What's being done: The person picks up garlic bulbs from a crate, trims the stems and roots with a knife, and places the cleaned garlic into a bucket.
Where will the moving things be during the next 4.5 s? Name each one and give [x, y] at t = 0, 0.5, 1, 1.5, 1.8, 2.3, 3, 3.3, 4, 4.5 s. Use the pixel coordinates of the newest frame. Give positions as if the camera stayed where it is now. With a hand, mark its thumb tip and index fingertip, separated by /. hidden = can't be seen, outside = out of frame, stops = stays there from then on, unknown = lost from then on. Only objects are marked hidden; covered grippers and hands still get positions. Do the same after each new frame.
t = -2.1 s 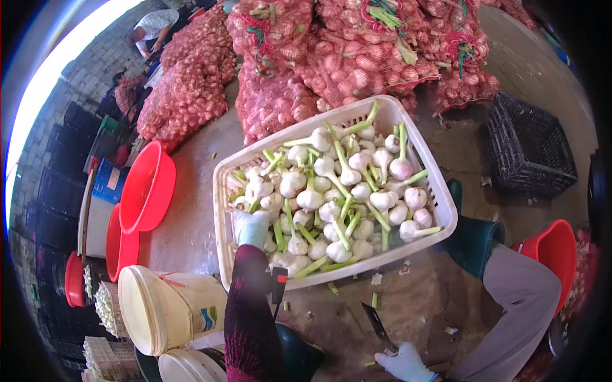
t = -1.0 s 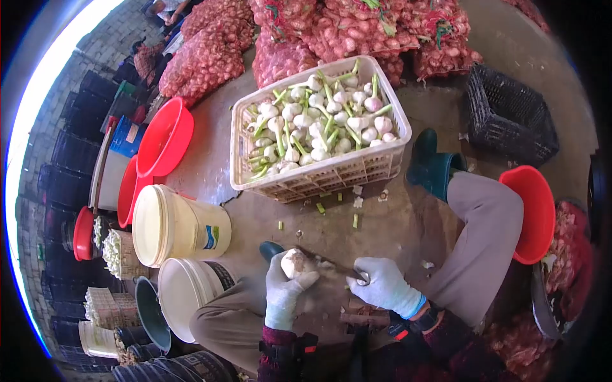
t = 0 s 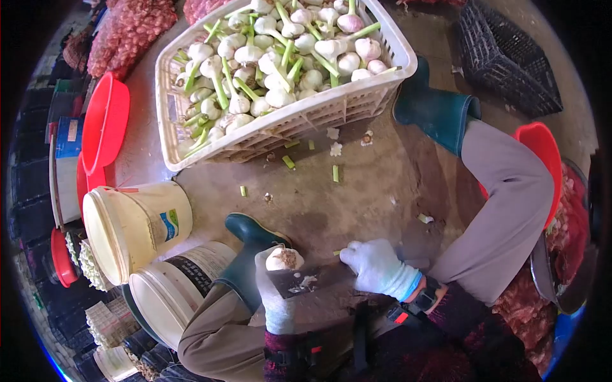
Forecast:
dark-bladed knife: [316, 278] [324, 243] [366, 236] [342, 207] [333, 206] [336, 203] [316, 298] [326, 281] [335, 244] [334, 213]
garlic bulb with green stem: [284, 260] [287, 274] [269, 255] [98, 288] hidden hidden hidden hidden hidden hidden
garlic bulb with green stem: hidden hidden hidden hidden hidden [204, 166] [281, 280] [291, 266] [280, 257] [87, 277]
left hand: [288, 261]/[281, 250] [311, 282]/[287, 260] [272, 268]/[270, 249] [96, 280]/[100, 257] [196, 93]/[190, 90] [234, 186]/[213, 147] [291, 283]/[276, 261] [311, 274]/[287, 254] [296, 270]/[283, 250] [95, 242]/[99, 227]
right hand: [350, 270]/[347, 262] [363, 247]/[363, 240] [343, 254]/[354, 256] [349, 247]/[354, 241] [338, 243]/[350, 244] [345, 240]/[353, 232] [358, 294]/[360, 281] [354, 267]/[354, 261] [339, 266]/[345, 265] [345, 250]/[351, 243]

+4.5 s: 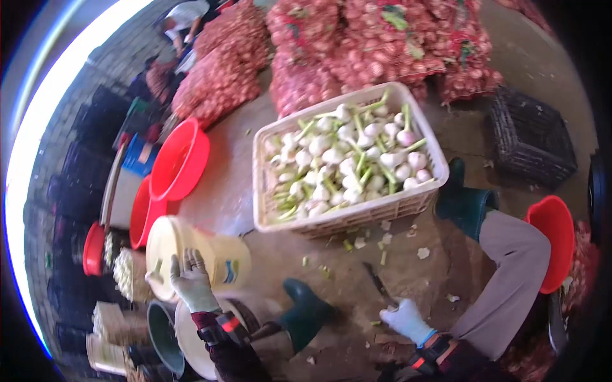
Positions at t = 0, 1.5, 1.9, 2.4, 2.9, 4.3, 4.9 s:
dark-bladed knife: [379, 285] [354, 343] [366, 322] [399, 294] [389, 281] [365, 324] [358, 327]
garlic bulb with green stem: hidden [342, 322] [345, 316] [329, 305] [175, 286] hidden hidden
left hand: [178, 257]/[183, 248] [346, 328]/[337, 310] [350, 323]/[339, 307] [335, 317]/[334, 303] [187, 279]/[188, 268] [354, 322]/[340, 297] [354, 326]/[344, 312]
right hand: [383, 312]/[388, 309] [390, 340]/[390, 333] [394, 313]/[394, 311] [380, 315]/[382, 314] [387, 311]/[391, 316] [394, 328]/[402, 321] [394, 313]/[392, 310]

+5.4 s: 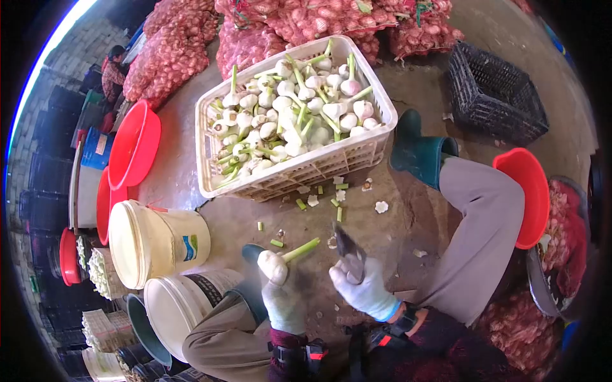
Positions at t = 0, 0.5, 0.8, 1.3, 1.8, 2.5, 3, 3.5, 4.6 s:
dark-bladed knife: [349, 252] [333, 239] [335, 237] [349, 224] [340, 246] [316, 292] [345, 243] [332, 246] [320, 277]
garlic bulb with green stem: [273, 265] [107, 273] hidden hidden hidden hidden hidden hidden hidden
garlic bulb with green stem: hidden hidden hidden hidden [273, 233] [290, 277] [273, 267] [126, 278] hidden
left hand: [284, 268]/[276, 261] [126, 241]/[128, 226] [257, 136]/[262, 121] [264, 133]/[271, 119] [286, 241]/[272, 217] [281, 280]/[288, 269] [283, 276]/[275, 256] [127, 263]/[132, 248] [296, 272]/[283, 255]
right hand: [333, 271]/[339, 273] [342, 270]/[348, 268] [338, 261]/[348, 261] [348, 246]/[352, 245] [351, 270]/[360, 262] [350, 279]/[347, 275] [341, 272]/[345, 273] [340, 275]/[346, 271] [350, 283]/[356, 272]

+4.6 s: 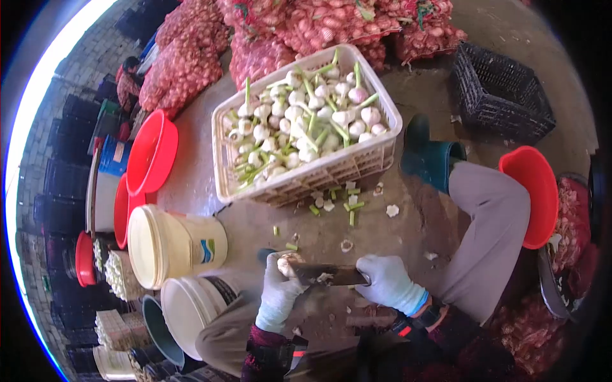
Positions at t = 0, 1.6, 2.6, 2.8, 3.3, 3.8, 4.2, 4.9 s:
dark-bladed knife: [328, 275] [339, 246] [356, 225] [340, 245] [319, 293] [346, 251] [339, 254] [339, 241]
garlic bulb with green stem: [290, 265] [268, 267] hidden hidden hidden hidden hidden hidden
garlic bulb with green stem: hidden hidden [261, 166] [284, 235] [292, 275] [297, 277] [282, 268] hidden
left hand: [306, 270]/[293, 254] [267, 272]/[264, 259] [269, 169]/[262, 156] [300, 243]/[285, 224] [314, 282]/[292, 267] [313, 281]/[298, 265] [303, 270]/[275, 254] [177, 288]/[184, 266]
right hand: [357, 281]/[362, 271] [349, 280]/[355, 279] [357, 255]/[362, 251] [351, 264]/[359, 261] [356, 285]/[354, 279] [366, 263]/[367, 261] [341, 272]/[349, 273] [346, 271]/[349, 264]

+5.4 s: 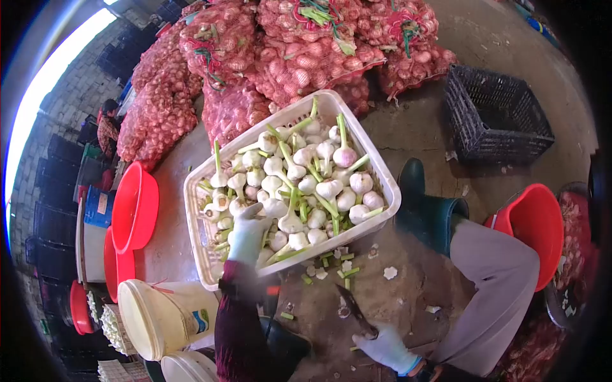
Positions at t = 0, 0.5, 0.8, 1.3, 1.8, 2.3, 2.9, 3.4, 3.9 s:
dark-bladed knife: [355, 310] [324, 378] outside [345, 320] [337, 333] [352, 318] [363, 306] [351, 354] outside
garlic bulb with green stem: hidden [292, 379] [296, 377] [291, 371] [287, 364] hidden hidden hidden hidden
garlic bulb with green stem: hidden hidden hidden hidden hidden hidden hidden [283, 364] [296, 380]
left hand: [271, 220]/[265, 206] outside/[293, 367] [301, 380]/[296, 367] [312, 377]/[290, 357] [281, 371]/[280, 356] [270, 252]/[277, 234] [291, 230]/[295, 209] [285, 368]/[280, 344] outside/[295, 372]
right hand: [353, 338]/[363, 339] [359, 375]/[362, 372] [361, 374]/[357, 372] [369, 340]/[371, 336] [348, 356]/[356, 352] [356, 349]/[361, 342] [363, 335]/[365, 328] [353, 367]/[360, 360] [359, 374]/[356, 373]

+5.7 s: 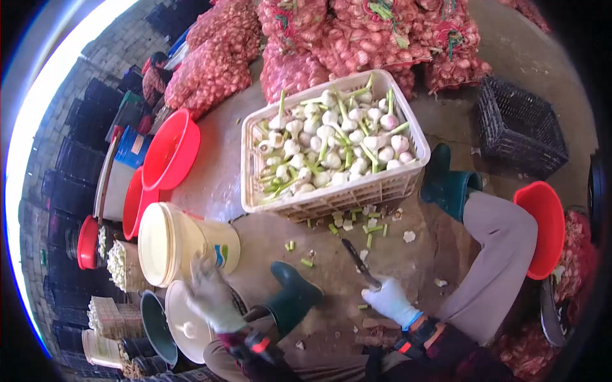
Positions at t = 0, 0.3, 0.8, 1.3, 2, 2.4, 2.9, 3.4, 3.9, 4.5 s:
dark-bladed knife: [360, 264] [371, 255] [356, 258] [350, 303] [345, 296] [342, 305] [374, 278] [360, 265] [376, 251] [376, 250]
garlic bulb with green stem: hidden hidden [326, 243] [331, 286] [317, 293] [325, 287] [318, 277] [178, 330] hidden hidden
left hand: [197, 270]/[195, 264] [304, 176]/[298, 161] [330, 254]/[325, 235] [336, 290]/[334, 281] [327, 293]/[323, 287] [328, 291]/[326, 285] [327, 278]/[320, 273] [190, 286]/[195, 271] [275, 179]/[268, 184] [276, 175]/[274, 165]
right hand: [365, 292]/[369, 288] [372, 280]/[379, 281] [378, 277]/[383, 269] [390, 302]/[390, 297] [374, 300]/[378, 291] [377, 296]/[377, 291] [364, 291]/[368, 291] [368, 295]/[370, 290] [374, 275]/[378, 272] [374, 275]/[383, 280]

